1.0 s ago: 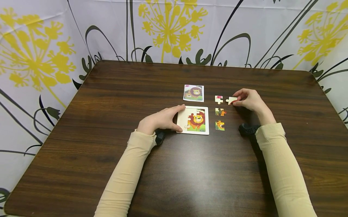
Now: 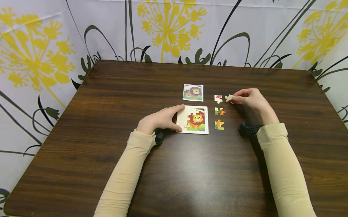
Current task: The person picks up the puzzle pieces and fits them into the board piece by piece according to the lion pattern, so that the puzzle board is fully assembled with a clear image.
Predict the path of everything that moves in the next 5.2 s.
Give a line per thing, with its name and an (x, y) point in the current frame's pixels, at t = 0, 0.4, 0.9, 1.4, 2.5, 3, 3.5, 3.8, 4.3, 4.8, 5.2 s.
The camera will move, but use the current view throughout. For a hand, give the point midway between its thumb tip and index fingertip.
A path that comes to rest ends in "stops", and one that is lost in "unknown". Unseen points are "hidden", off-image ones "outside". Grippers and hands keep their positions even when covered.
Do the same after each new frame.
cream puzzle piece with a bit of red mane: (230, 98) (229, 101) (212, 103) (195, 104) (191, 110) stops
right hand: (225, 98) (222, 100) (207, 101) (191, 102) (185, 108) stops

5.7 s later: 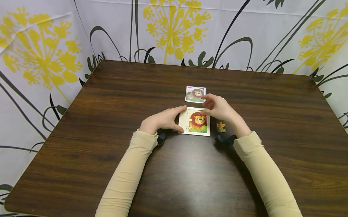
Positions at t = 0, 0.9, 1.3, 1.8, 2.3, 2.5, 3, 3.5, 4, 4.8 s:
right hand: (194, 106) (218, 114) (223, 118) (216, 122) (215, 125) stops

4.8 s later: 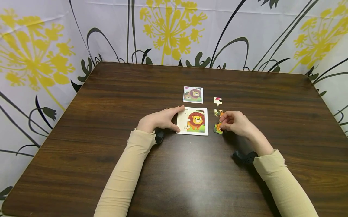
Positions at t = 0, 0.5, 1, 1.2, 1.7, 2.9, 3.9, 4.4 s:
orange and green lion cub puzzle piece: (219, 128) (216, 123) (205, 119) (200, 119) (187, 124) (184, 126) stops
right hand: (213, 125) (211, 119) (199, 114) (195, 115) (181, 119) (177, 121) stops

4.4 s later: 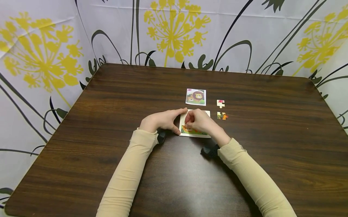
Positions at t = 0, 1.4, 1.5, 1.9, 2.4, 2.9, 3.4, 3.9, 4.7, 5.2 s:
right hand: (179, 125) (181, 125) (181, 124) (185, 119) (203, 116) (220, 114) (225, 113) (220, 113) (216, 115) (217, 115)

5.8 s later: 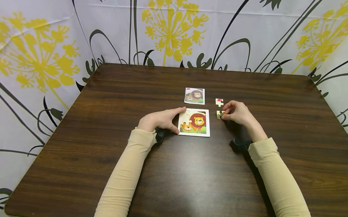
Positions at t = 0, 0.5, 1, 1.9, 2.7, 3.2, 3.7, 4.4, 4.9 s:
green foliage puzzle piece with orange tab: (221, 115) (221, 113) (221, 111) (197, 114) (185, 119) stops
right hand: (216, 114) (217, 114) (216, 111) (191, 112) (179, 117) (179, 119) stops

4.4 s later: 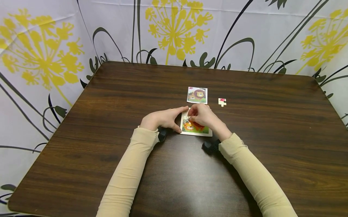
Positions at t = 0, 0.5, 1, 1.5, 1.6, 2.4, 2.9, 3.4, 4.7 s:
right hand: (183, 118) (183, 119) (183, 119) (195, 112) (201, 109) (224, 103) (221, 102) (216, 101) (216, 102)

